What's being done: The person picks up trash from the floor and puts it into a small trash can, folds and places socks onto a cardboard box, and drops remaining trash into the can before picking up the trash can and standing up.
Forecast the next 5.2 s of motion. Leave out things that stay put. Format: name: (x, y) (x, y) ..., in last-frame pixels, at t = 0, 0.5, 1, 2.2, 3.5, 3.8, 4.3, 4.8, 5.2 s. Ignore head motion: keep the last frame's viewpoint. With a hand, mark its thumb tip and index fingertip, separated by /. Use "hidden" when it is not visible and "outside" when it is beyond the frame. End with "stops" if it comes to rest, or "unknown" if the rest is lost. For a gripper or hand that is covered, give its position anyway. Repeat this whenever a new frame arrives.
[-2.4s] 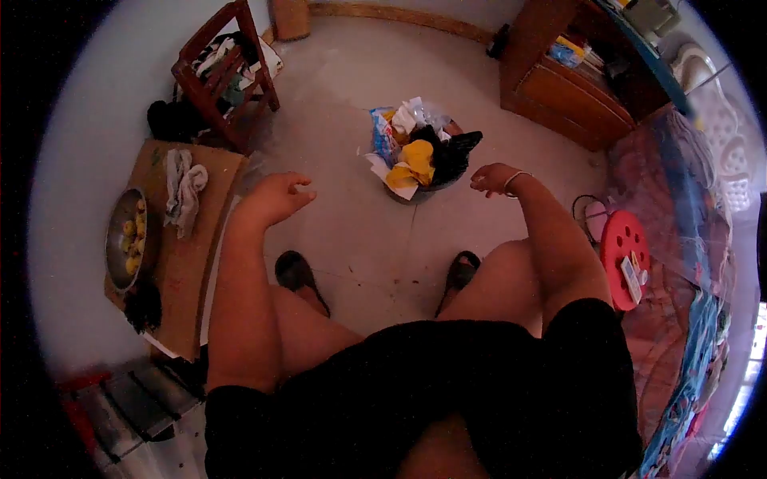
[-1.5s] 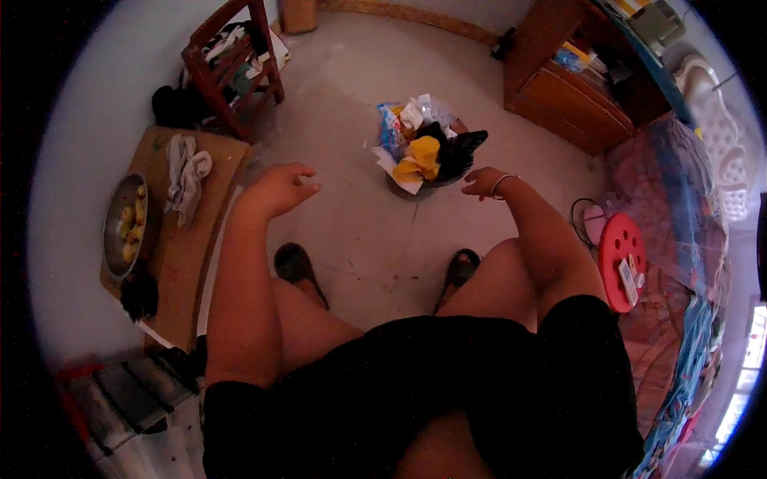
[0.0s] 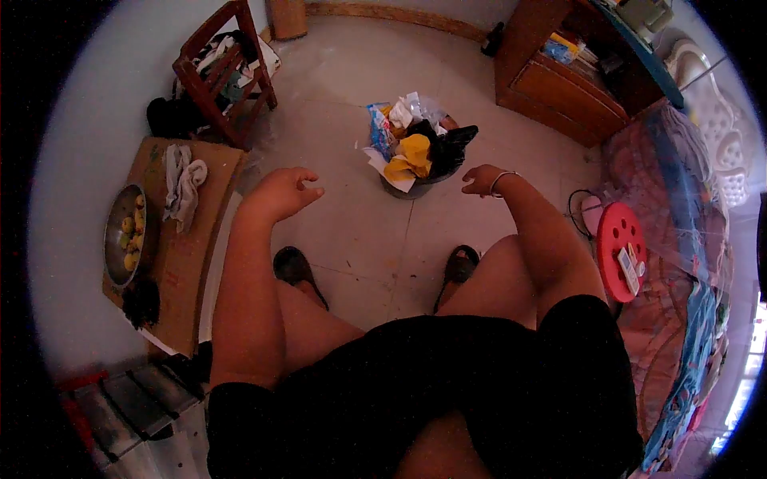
left hand: (319, 195)/(311, 183) (318, 196)/(310, 182) (316, 196)/(307, 181) (326, 218)/(317, 202) (330, 202)/(320, 186) (322, 200)/(311, 186) (321, 193)/(313, 181) (328, 181)/(319, 171) (324, 181)/(315, 172)

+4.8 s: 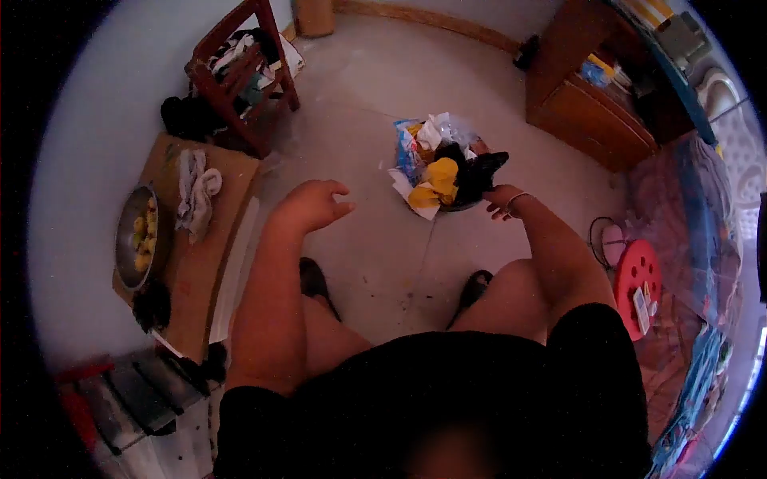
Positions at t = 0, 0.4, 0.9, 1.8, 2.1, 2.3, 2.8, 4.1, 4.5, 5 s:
small dark trash can full of trash: (446, 166) (446, 166) (442, 164) (436, 163) (436, 164) (434, 167) (435, 165) (434, 160) (422, 190) (427, 188)
left hand: (349, 210)/(340, 196) (345, 210)/(336, 197) (344, 212)/(335, 199) (378, 163)/(369, 164) (378, 169)/(374, 164) (375, 168)/(372, 161) (379, 167)/(372, 159) (389, 156)/(380, 158) (381, 167)/(377, 171) (386, 162)/(384, 165)
right hand: (483, 194)/(487, 200) (479, 194)/(479, 201) (472, 187)/(467, 190) (488, 205)/(484, 190) (485, 203)/(482, 191) (481, 195)/(476, 187) (483, 190)/(476, 182) (475, 181)/(475, 170) (484, 202)/(486, 200) (536, 394)/(540, 390)

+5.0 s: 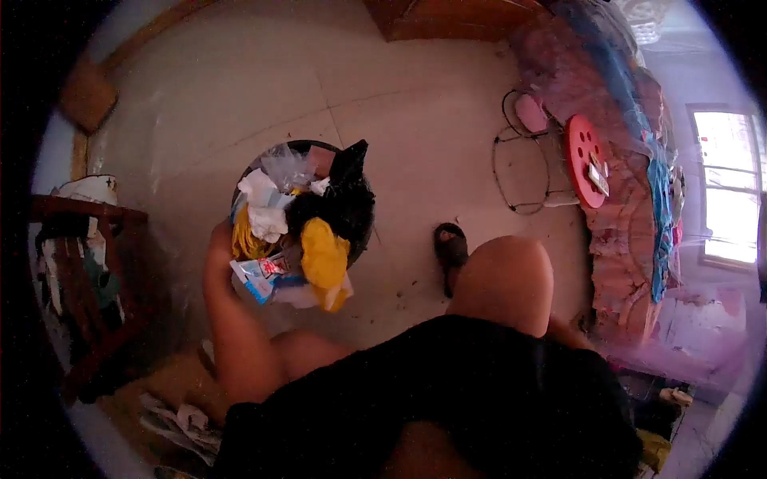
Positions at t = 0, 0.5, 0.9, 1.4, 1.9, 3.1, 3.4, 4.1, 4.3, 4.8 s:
red bucket stool with brown cushion: hidden hidden hidden (494, 166) (478, 147) (452, 145) (458, 135) (443, 124) (421, 144) (404, 145)
right hand: (524, 302)/(524, 294) (505, 314)/(508, 306) (529, 277)/(532, 269) (477, 177)/(467, 168) (472, 150)/(472, 136) (464, 185)/(465, 184) (473, 168)/(470, 165) (487, 109)/(483, 106) (466, 113)/(460, 110) (416, 159)/(411, 160)

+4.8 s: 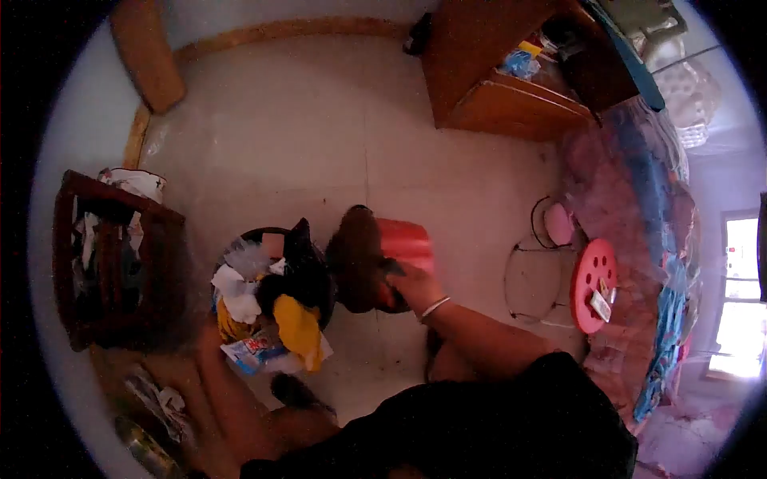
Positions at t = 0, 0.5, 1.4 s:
red bucket stool with brown cushion: (380, 260) (427, 293) (609, 347)
right hand: (386, 277)/(384, 274) (454, 324)/(457, 319) (605, 370)/(601, 362)

